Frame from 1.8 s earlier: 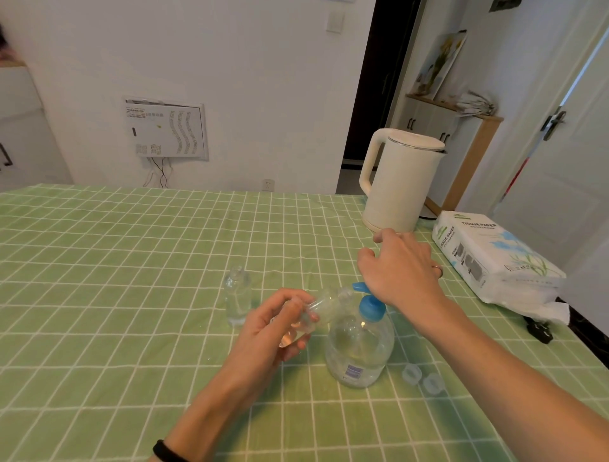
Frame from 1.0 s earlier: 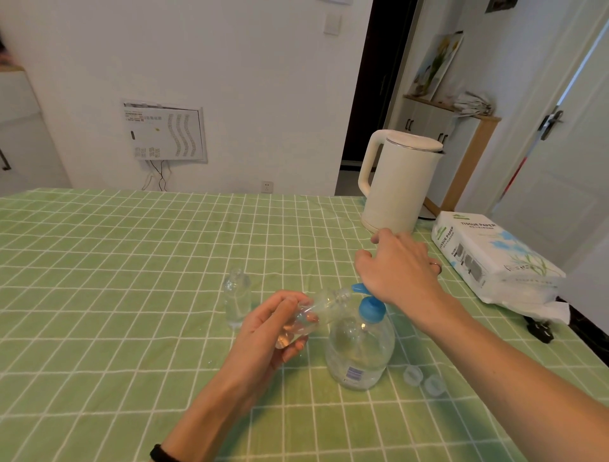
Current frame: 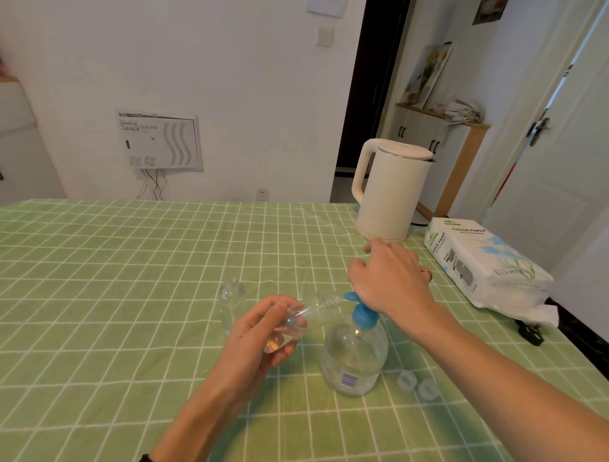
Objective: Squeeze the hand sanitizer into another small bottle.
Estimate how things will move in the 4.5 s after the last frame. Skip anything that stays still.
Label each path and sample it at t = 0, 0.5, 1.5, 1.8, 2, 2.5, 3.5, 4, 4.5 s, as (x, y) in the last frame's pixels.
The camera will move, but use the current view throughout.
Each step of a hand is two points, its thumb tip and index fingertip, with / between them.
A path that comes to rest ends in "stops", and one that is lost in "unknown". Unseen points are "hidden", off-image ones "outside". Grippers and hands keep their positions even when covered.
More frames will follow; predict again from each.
right hand: (359, 261)/(366, 255) (359, 262)/(365, 257) (359, 262)/(363, 259) (359, 256)/(365, 253) (360, 257)/(365, 254) (359, 255)/(364, 252) (360, 260)/(362, 258) (360, 263)/(360, 263) (362, 258)/(361, 272)

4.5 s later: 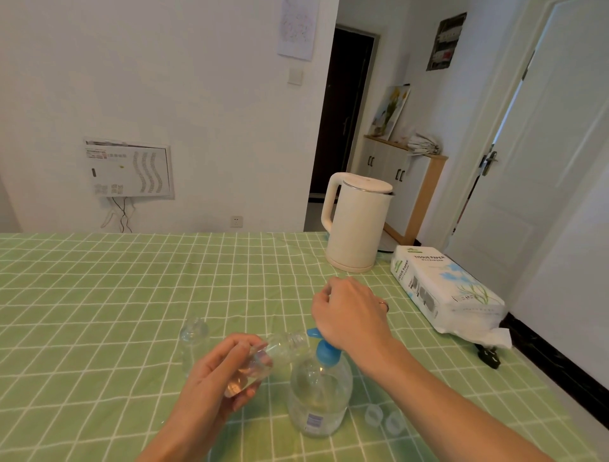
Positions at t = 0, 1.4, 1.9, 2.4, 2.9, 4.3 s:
left hand: (253, 352)/(268, 355) (251, 344)/(267, 351) (252, 345)/(268, 351) (252, 345)/(267, 350) (253, 341)/(266, 350) (269, 370)/(264, 335)
right hand: (326, 292)/(326, 305) (325, 290)/(325, 301) (323, 288)/(325, 301) (324, 293)/(327, 295) (324, 296)/(328, 292) (323, 292)/(327, 284)

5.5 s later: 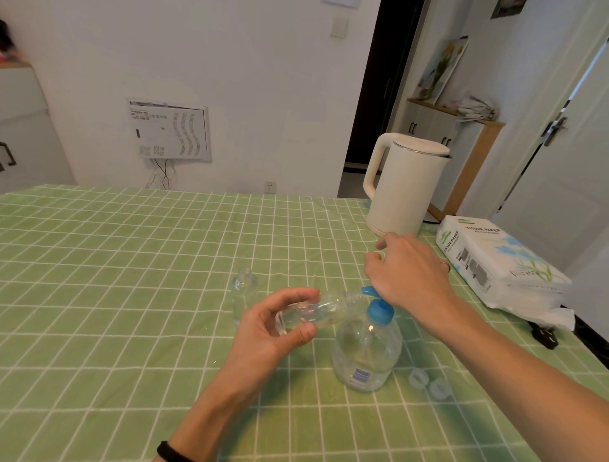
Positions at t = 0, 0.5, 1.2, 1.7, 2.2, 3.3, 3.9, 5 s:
left hand: (318, 327)/(318, 291) (318, 328)/(316, 291) (315, 325)/(313, 288) (316, 327)/(316, 291) (315, 326)/(315, 290) (318, 327)/(317, 291) (321, 320)/(314, 290) (308, 289)/(320, 296)
right hand: (375, 250)/(378, 248) (376, 251)/(379, 249) (375, 252)/(376, 255) (375, 249)/(381, 245) (375, 255)/(379, 253) (375, 257)/(375, 255) (363, 247)/(362, 265) (358, 254)/(346, 262)

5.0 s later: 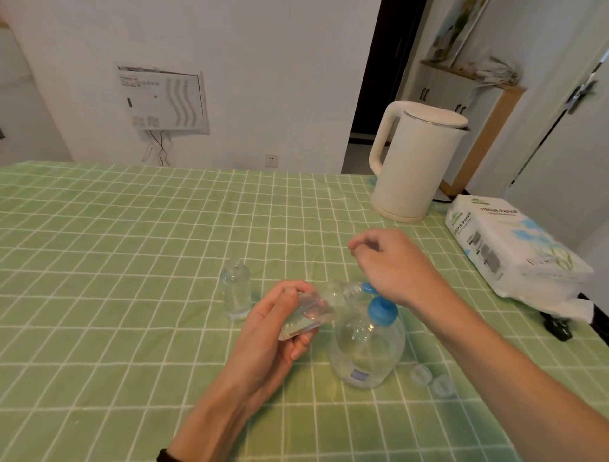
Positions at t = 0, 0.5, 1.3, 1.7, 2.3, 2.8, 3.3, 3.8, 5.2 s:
right hand: (360, 243)/(347, 252) (372, 252)/(349, 252) (372, 245)/(367, 225) (372, 247)/(367, 228) (372, 250)/(363, 234) (372, 251)/(363, 236) (372, 255)/(360, 244) (370, 258)/(359, 248) (374, 251)/(363, 239)

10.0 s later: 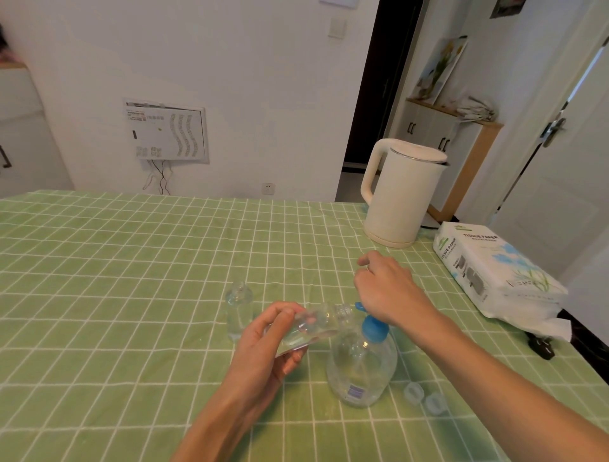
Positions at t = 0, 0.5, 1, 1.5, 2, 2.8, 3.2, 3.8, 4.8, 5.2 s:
right hand: (364, 271)/(357, 261) (365, 271)/(358, 261) (365, 273)/(358, 266) (365, 276)/(357, 269) (363, 278)/(355, 272) (366, 276)/(358, 268) (363, 280)/(356, 272) (363, 280)/(357, 273) (365, 267)/(373, 248) (365, 269)/(369, 254)

